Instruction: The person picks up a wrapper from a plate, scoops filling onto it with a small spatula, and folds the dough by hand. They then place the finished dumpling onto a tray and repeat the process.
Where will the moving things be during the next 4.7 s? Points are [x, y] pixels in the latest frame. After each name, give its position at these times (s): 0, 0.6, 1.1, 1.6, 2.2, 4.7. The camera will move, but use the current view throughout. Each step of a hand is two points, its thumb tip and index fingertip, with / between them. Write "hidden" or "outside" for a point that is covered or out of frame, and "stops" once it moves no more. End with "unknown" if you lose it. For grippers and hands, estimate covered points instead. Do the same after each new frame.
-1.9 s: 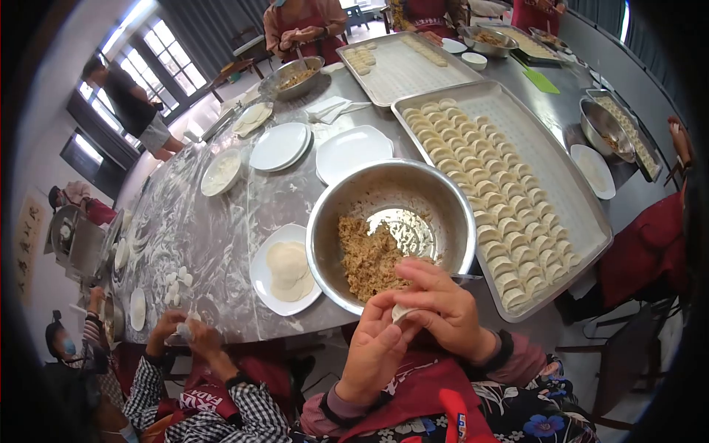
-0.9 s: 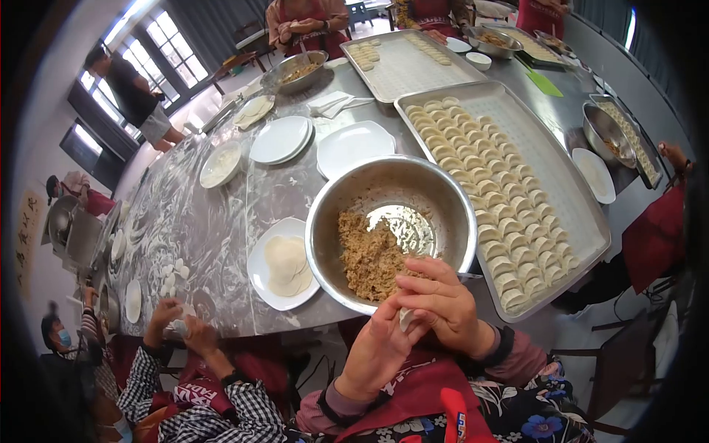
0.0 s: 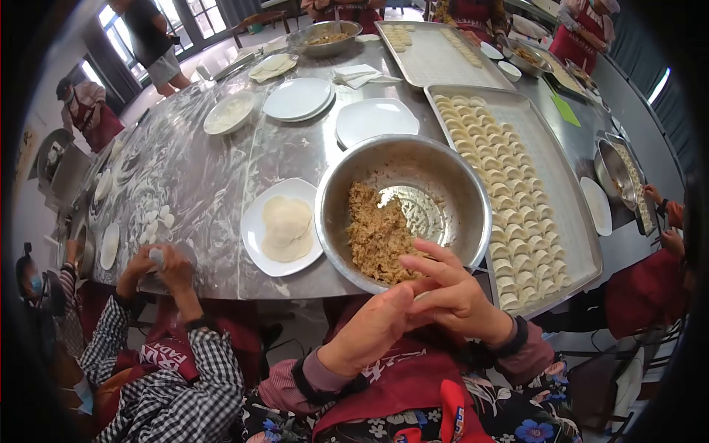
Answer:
folded crescent dumpling: hidden hidden [435, 302] [444, 300] [564, 241] [501, 120]
left hand: [404, 283]/[440, 282] [400, 284]/[435, 283] [405, 282]/[447, 280] [400, 284]/[445, 270] [366, 276]/[404, 258] [278, 231]/[282, 226]
right hand: [419, 314]/[416, 307] [412, 323]/[408, 308] [436, 304]/[430, 284] [446, 310]/[451, 274] [559, 247]/[561, 234] [512, 116]/[510, 114]

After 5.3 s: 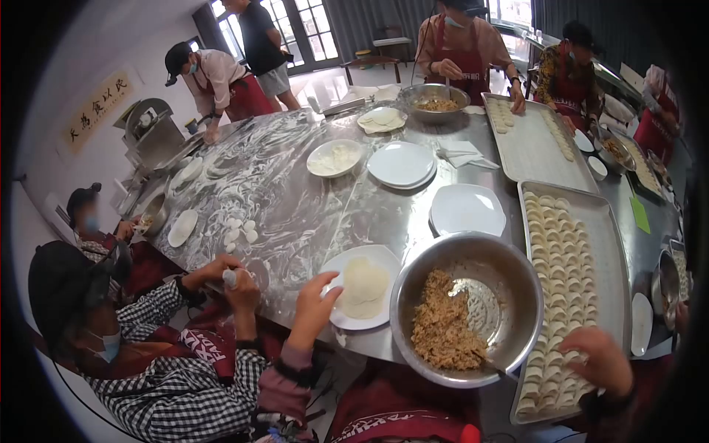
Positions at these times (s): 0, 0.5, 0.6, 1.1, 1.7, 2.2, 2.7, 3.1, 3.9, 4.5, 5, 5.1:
round wrapper made into a dumpling: [362, 278] [362, 278] [362, 278] [364, 282] [345, 276] [333, 301] [330, 316] [353, 336] [363, 350] [419, 341] stops
small metal spatula: [501, 371] [501, 371] [504, 362] [508, 355] [494, 361] [485, 356] [512, 338] [498, 345] [501, 354] [482, 349] [432, 368] [431, 366]
left hand: [336, 288]/[332, 275] [363, 297]/[368, 277] [356, 294]/[359, 276] [359, 291]/[369, 284] [339, 283]/[340, 275] [330, 307]/[337, 291] [330, 319]/[330, 305] [350, 338]/[351, 323] [356, 349]/[364, 334] [388, 334]/[421, 326] [380, 330]/[427, 324] [375, 327]/[422, 320]
right hand: [570, 361]/[568, 348] [510, 393]/[518, 381] [518, 384]/[528, 373] [525, 371]/[538, 357] [498, 363]/[501, 359] [499, 366]/[500, 360] [521, 343]/[522, 338] [513, 348]/[511, 344] [519, 352]/[512, 351] [515, 368]/[511, 359] [439, 406]/[434, 394] [439, 406]/[436, 395]

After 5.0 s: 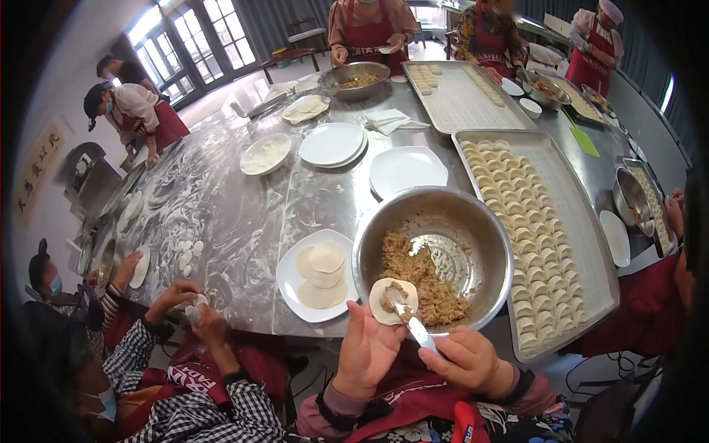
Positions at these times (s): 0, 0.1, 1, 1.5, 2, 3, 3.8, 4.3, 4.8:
round wrapper made into a dumpling: [393, 301] [389, 300] [393, 313] [378, 312] [417, 324] [422, 340] [417, 328] [421, 332] [418, 338]
small metal spatula: [415, 326] [413, 324] [430, 316] [465, 306] [491, 315] stops
left hand: [348, 301]/[395, 284] [342, 300]/[389, 282] [341, 312]/[389, 293] [324, 314]/[373, 294] [349, 328]/[413, 305] [430, 351]/[429, 321] [420, 342]/[415, 313] [423, 342]/[419, 318] [419, 342]/[422, 319]
right hand: [438, 363]/[427, 351] [438, 362]/[430, 351] [482, 311]/[470, 306] [501, 322]/[497, 314] [478, 329]/[481, 315] [437, 338]/[443, 328] [437, 334]/[445, 323] [436, 337]/[442, 322] [439, 337]/[440, 327]

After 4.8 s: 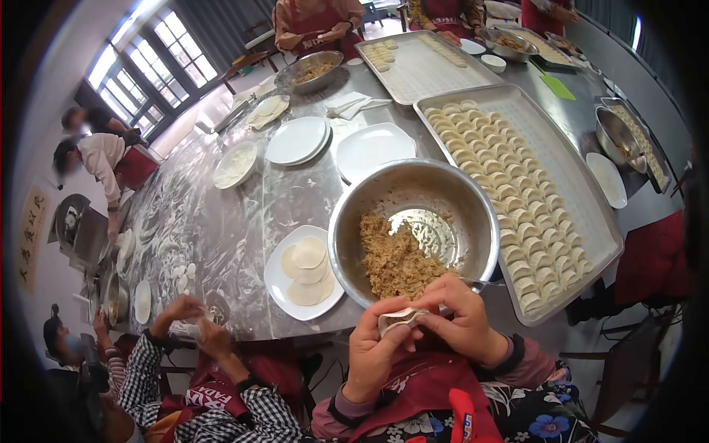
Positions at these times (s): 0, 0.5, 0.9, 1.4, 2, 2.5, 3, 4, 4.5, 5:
round wrapper made into a dumpling: [400, 321] [401, 321] [398, 319] [396, 321] [400, 319] [396, 314] [395, 317] [404, 312] [411, 329] [426, 331]
left hand: [403, 325]/[402, 301] [408, 328]/[408, 304] [399, 323]/[399, 298] [406, 327]/[400, 296] [406, 327]/[403, 300] [394, 319]/[390, 293] [394, 322]/[391, 296] [410, 329]/[392, 290] [409, 334]/[390, 293] [422, 337]/[418, 310]
right hand: [422, 317]/[420, 306] [417, 320]/[421, 313] [416, 322]/[419, 313] [413, 318]/[416, 309] [410, 319]/[414, 310] [405, 321]/[410, 311] [404, 317]/[407, 307] [407, 311]/[409, 303] [404, 332]/[392, 309] [418, 338]/[411, 324]

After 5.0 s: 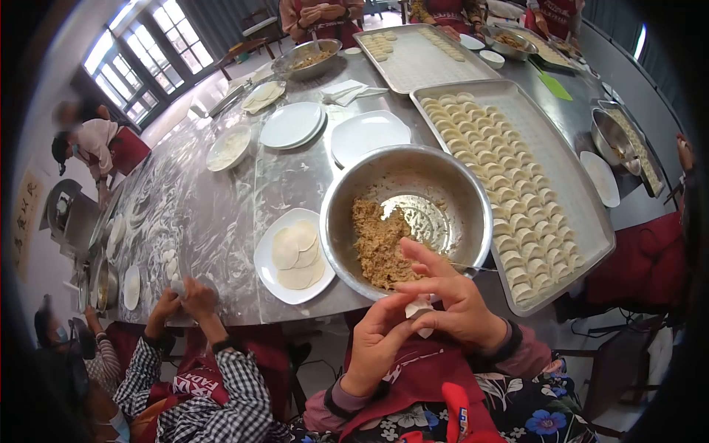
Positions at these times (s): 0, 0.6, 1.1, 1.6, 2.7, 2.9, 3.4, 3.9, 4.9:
round wrapper made into a dumpling: [420, 313] [413, 306] [425, 296] [432, 305] [413, 314] [417, 315] [420, 317] [427, 315] [441, 311]
left hand: [415, 321]/[412, 293] [422, 312]/[412, 287] [423, 319]/[411, 275] [399, 313]/[418, 276] [375, 296]/[414, 288] [386, 293]/[421, 284] [397, 284]/[438, 286] [420, 287]/[451, 294] [419, 285]/[450, 282]
right hand: [412, 319]/[405, 304] [422, 308]/[413, 299] [425, 298]/[417, 280] [427, 310]/[426, 274] [421, 309]/[413, 294] [421, 311]/[414, 296] [425, 315]/[418, 304] [426, 328]/[423, 320] [441, 313]/[432, 299]

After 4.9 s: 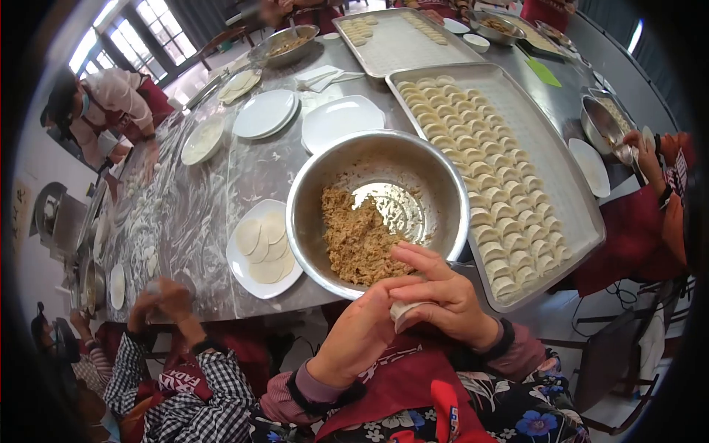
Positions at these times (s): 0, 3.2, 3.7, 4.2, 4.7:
round wrapper made into a dumpling: [405, 312] hidden hidden [470, 82] hidden

